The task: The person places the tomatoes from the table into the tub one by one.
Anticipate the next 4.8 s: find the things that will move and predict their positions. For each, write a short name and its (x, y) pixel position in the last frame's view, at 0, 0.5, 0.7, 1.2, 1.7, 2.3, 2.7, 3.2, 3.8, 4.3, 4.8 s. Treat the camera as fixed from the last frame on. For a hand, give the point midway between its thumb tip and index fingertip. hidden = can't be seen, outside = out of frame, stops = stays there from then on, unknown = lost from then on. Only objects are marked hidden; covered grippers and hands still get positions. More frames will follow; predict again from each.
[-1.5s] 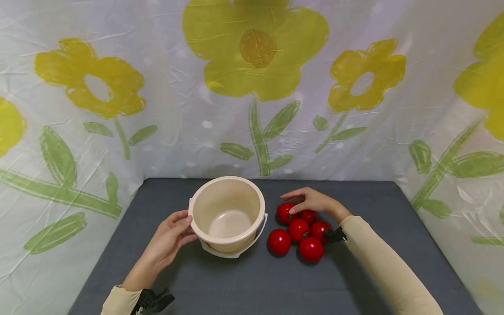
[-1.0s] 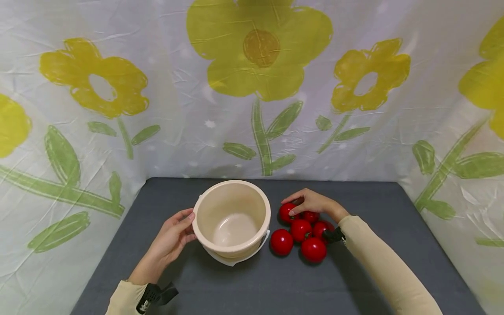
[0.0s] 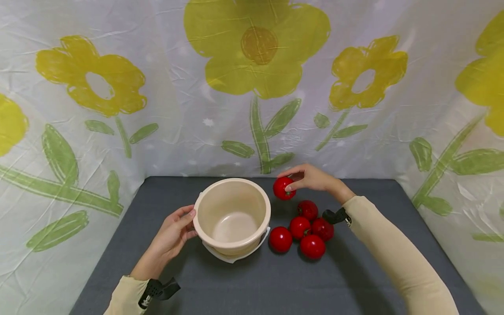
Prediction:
red tomato: (284, 188) (276, 176) (271, 174) (252, 177) (229, 189) (221, 205) (221, 212) (219, 219) (217, 222) (241, 223) (241, 223)
right hand: (277, 183) (270, 171) (265, 168) (243, 171) (218, 183) (210, 198) (209, 205) (206, 211) (206, 216) (208, 213) (222, 188)

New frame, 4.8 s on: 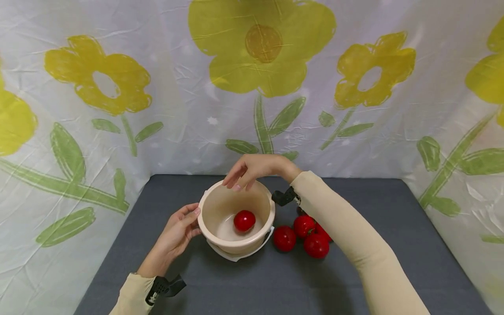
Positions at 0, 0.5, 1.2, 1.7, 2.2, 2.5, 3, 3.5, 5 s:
red tomato: (311, 209) (311, 209) (311, 209) (305, 208) (305, 208) (305, 207) (310, 186) (300, 172) (228, 199)
right hand: (226, 187) (278, 172) (300, 195) (298, 202) (298, 202) (299, 200) (302, 181) (293, 165) (217, 192)

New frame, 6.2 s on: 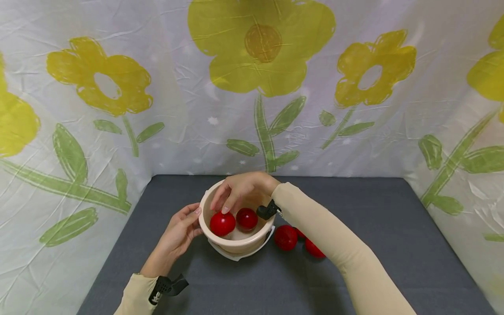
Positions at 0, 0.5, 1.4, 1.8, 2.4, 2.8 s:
red tomato: (222, 223) (238, 234) stops
right hand: (213, 210) (214, 210) (217, 197) (237, 179) (285, 175) (293, 194)

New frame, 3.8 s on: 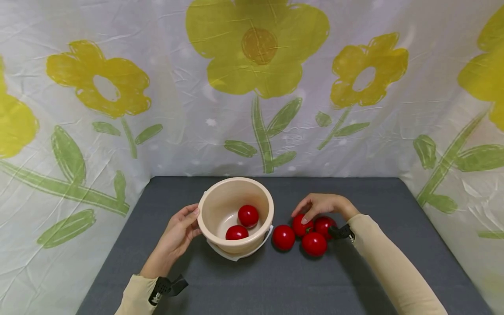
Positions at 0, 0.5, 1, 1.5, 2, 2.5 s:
red tomato: (302, 226) (302, 226) (302, 230) (302, 230) (303, 211) (300, 194)
right hand: (292, 219) (293, 216) (292, 223) (292, 225) (294, 207) (293, 191)

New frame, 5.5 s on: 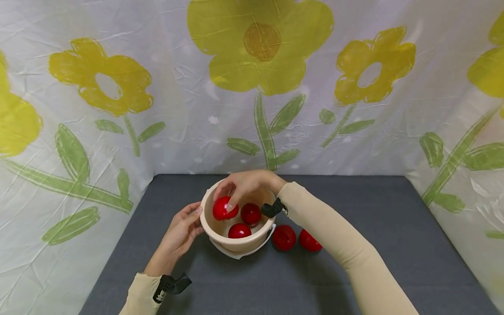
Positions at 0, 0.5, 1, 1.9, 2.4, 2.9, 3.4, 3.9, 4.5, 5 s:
red tomato: (225, 208) (233, 218) stops
red tomato: (330, 231) (330, 231) (330, 231) (330, 231) (330, 231) (331, 228) (332, 229) (331, 226) (317, 202) (287, 180)
right hand: (217, 204) (216, 202) (218, 200) (274, 186) (305, 205) (318, 223) (320, 226) (320, 223) (306, 198) (276, 175)

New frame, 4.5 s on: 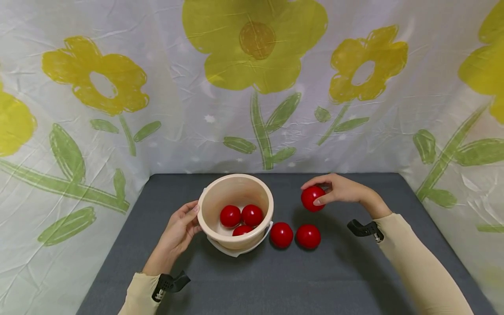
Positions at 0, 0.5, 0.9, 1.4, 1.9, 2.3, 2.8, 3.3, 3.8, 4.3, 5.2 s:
red tomato: (313, 199) (283, 177) (253, 180) (231, 190) (223, 201) (223, 207) (224, 226) stops
right hand: (303, 195) (272, 173) (244, 175) (219, 187) (210, 199) (211, 206) (210, 205) (211, 205) (221, 188) (270, 190) (299, 234)

